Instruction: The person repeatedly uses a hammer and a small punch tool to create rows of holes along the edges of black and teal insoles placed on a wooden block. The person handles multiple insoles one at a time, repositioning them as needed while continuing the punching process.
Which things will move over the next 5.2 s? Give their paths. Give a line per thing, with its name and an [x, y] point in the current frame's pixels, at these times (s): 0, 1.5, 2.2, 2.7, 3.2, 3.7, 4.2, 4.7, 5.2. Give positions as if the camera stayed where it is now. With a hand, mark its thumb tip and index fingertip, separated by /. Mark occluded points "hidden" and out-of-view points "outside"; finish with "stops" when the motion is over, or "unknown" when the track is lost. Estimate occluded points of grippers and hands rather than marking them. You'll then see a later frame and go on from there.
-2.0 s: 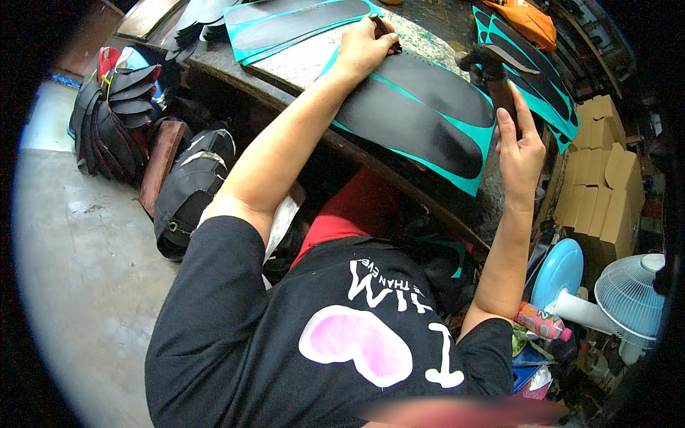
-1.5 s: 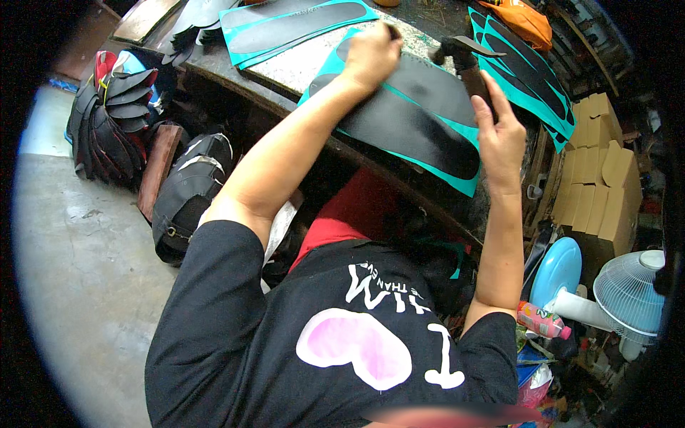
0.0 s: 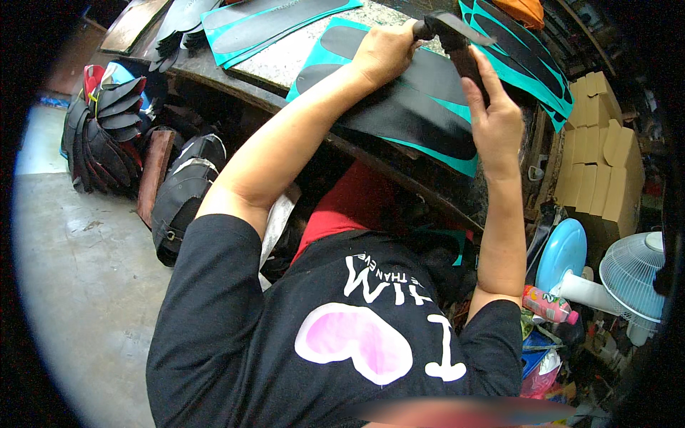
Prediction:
claw hammer: [460, 53] [518, 39] [462, 52] [492, 40] [495, 41] [517, 36] [483, 52] [464, 56] [493, 117]
small metal punch tool: [415, 35] [391, 25] [391, 23] [375, 19] [374, 21] [391, 25] [376, 20] [390, 24] [313, 13]
teal sheet with two black insoles: [396, 94] [396, 94] [396, 94] [396, 94] [396, 94] [396, 94] [396, 94] [396, 94] [387, 84]
left hand: [420, 40]/[413, 26] [397, 34]/[392, 25] [400, 27]/[393, 22] [388, 27]/[375, 21] [380, 26]/[374, 28] [402, 33]/[394, 25] [387, 24]/[378, 22] [395, 29]/[388, 24] [326, 12]/[326, 10]
right hand: [476, 74]/[486, 44] [500, 72]/[514, 39] [468, 76]/[478, 51] [493, 74]/[504, 46] [497, 73]/[509, 46] [504, 73]/[516, 41] [488, 78]/[497, 57] [466, 79]/[478, 60] [474, 143]/[484, 136]

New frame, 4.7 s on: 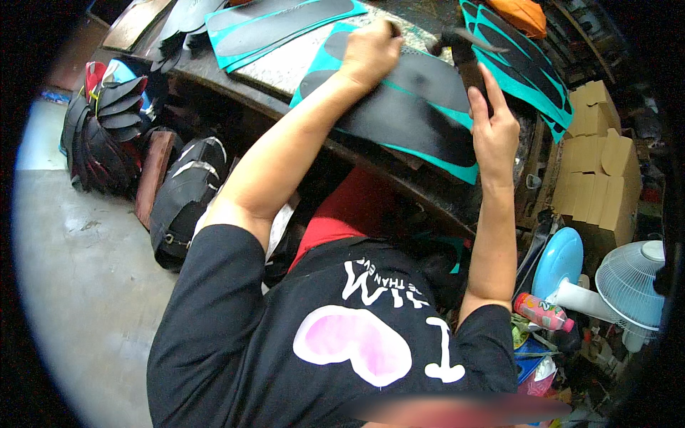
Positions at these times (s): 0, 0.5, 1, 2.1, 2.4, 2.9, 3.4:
claw hammer: [467, 66] [494, 127] [486, 96] [478, 104] [512, 103] [512, 115] [515, 126]
small metal punch tool: [394, 32] [318, 18] [321, 17] [368, 52] [390, 61] [394, 64] [405, 69]
teal sheet with two black insoles: [394, 94] [386, 96] [391, 76] [394, 82] stops
left hand: [398, 37]/[392, 32] [331, 18]/[330, 16] [333, 18]/[331, 17] [387, 55]/[379, 51] [401, 68]/[395, 60] [404, 71]/[398, 64] [417, 80]/[408, 66]
right hand: [468, 90]/[481, 71] [474, 153]/[484, 145] [469, 122]/[484, 112] [475, 134]/[490, 102] [498, 139]/[522, 106] [497, 152]/[517, 121] [497, 159]/[516, 130]

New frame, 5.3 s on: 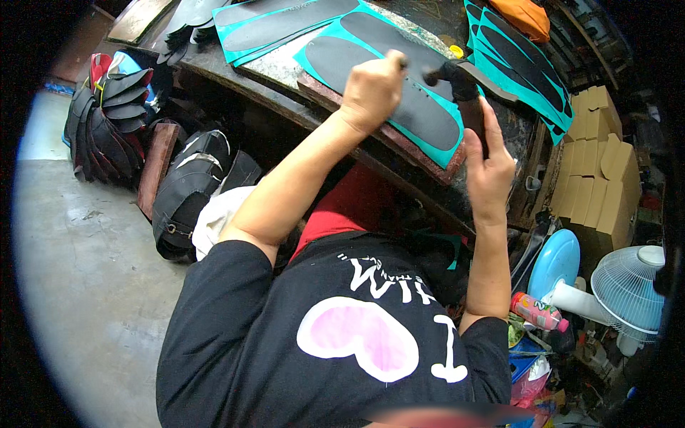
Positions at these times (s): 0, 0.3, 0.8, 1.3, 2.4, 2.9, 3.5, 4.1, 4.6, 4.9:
claw hammer: [468, 102] [536, 109] [528, 116] [533, 128] [491, 107] [481, 109] [528, 105] [545, 123] [489, 118] [527, 99]
small metal punch tool: [402, 63] [394, 59] [405, 65] [409, 69] [378, 56] [379, 54] [392, 61] [408, 70] [375, 55] [381, 58]
left hand: [405, 68]/[398, 61] [404, 68]/[397, 60] [412, 75]/[408, 66] [418, 81]/[411, 72] [391, 60]/[383, 55] [400, 61]/[392, 56] [407, 68]/[400, 62] [419, 80]/[414, 72] [389, 58]/[384, 54] [396, 64]/[389, 57]
right hand: [475, 129]/[492, 99] [509, 147]/[538, 120] [498, 148]/[523, 122] [505, 164]/[539, 140] [490, 138]/[506, 108] [480, 130]/[495, 104] [518, 145]/[536, 118] [520, 159]/[549, 133] [487, 143]/[500, 117] [514, 139]/[537, 107]

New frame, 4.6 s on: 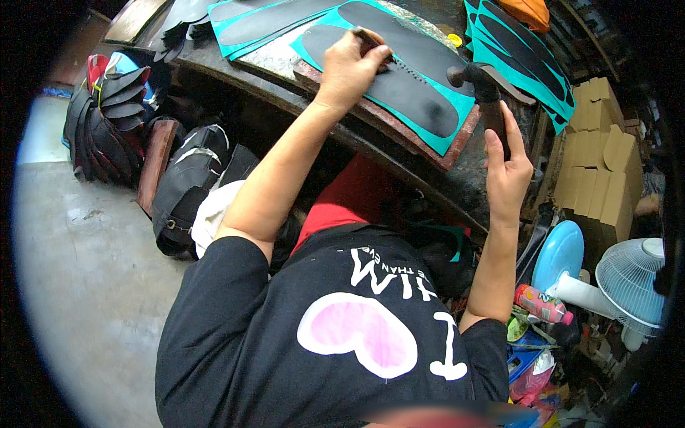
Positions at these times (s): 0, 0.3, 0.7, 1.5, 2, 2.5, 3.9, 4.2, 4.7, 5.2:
claw hammer: [489, 105] [526, 83] [503, 95] [528, 106] [484, 102] [485, 97] [512, 146] [506, 147] [509, 152] [509, 152]
small metal punch tool: [371, 44] [378, 47] [382, 47] [421, 67] [376, 47] [379, 45] [332, 16] [323, 8] [253, 15] [346, 29]
teal sheet with two black insoles: [395, 64] [395, 64] [395, 64] [395, 64] [395, 64] [395, 64] [403, 63] [400, 54] outside [277, 6]
left hand: [386, 47]/[380, 43] [394, 53]/[386, 45] [396, 51]/[389, 48] [423, 78]/[418, 67] [391, 50]/[384, 46] [398, 52]/[390, 47] [348, 20]/[345, 18] [329, 10]/[323, 9] [266, 13]/[262, 12] [355, 29]/[351, 26]
right hand: [488, 130]/[501, 104] [515, 124]/[538, 92] [501, 128]/[516, 100] [504, 136]/[530, 108] [487, 129]/[501, 102] [486, 121]/[500, 95] [503, 155]/[517, 134] [504, 169]/[513, 149] [524, 126]/[527, 115] [534, 79]/[534, 65]

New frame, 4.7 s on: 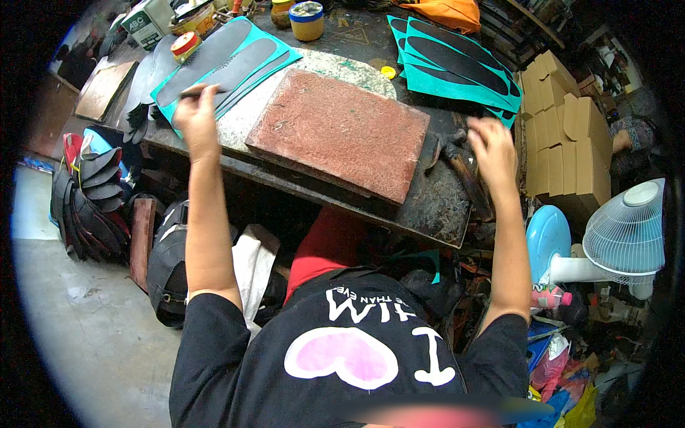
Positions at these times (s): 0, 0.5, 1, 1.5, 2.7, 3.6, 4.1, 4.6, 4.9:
claw hammer: [460, 166] [460, 166] [460, 166] [460, 166] [468, 164] [438, 110] [446, 41] [401, 62] [410, 86]
small metal punch tool: [201, 93] [285, 91] [215, 99] [263, 99] [278, 68] [303, 75] [323, 70] [337, 69] [308, 74]
teal sheet with two black insoles: [214, 68] [221, 83] stops
teal sheet with two black insoles: [460, 62] [451, 57] [323, 137] [330, 148] [343, 146] stops
left hand: [212, 89]/[209, 88] [293, 89]/[289, 87] [220, 92]/[220, 91] [273, 97]/[272, 94] [288, 68]/[286, 68] [314, 73]/[310, 73] [326, 77]/[315, 71] [335, 81]/[324, 76] [317, 72]/[314, 72]
right hand: [472, 135]/[473, 122] [476, 82]/[473, 68] [393, 183]/[381, 168] [407, 202]/[409, 176] [475, 180]/[484, 168] [441, 134]/[441, 118] [434, 87]/[453, 39] [408, 94]/[421, 54] [416, 109]/[425, 80]

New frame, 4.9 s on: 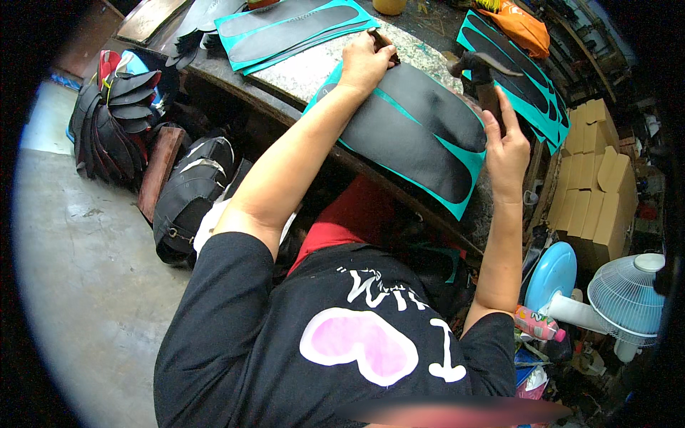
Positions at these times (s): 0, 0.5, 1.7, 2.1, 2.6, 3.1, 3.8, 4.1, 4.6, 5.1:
claw hammer: [485, 88] [533, 69] [545, 92] [538, 91] [541, 99] [502, 122] [577, 332] [554, 188] [539, 83] [510, 79]
small metal punch tool: [383, 45] [392, 48] [416, 56] [412, 55] [419, 58] [395, 33] [384, 45] [374, 41] [394, 48] [391, 48]
left hand: [393, 46]/[389, 45] [406, 55]/[396, 49] [423, 64]/[416, 58] [426, 63]/[419, 61] [431, 64]/[424, 62] [409, 33]/[405, 31] [395, 51]/[388, 48] [388, 45]/[384, 44] [402, 55]/[396, 48] [403, 53]/[396, 50]
right hand: [485, 111]/[499, 88] [516, 105]/[540, 74] [516, 121]/[543, 95] [522, 122]/[546, 98] [529, 130]/[549, 106] [499, 143]/[512, 125] [583, 349]/[588, 324] [544, 204]/[552, 189] [511, 113]/[542, 82] [501, 107]/[521, 80]

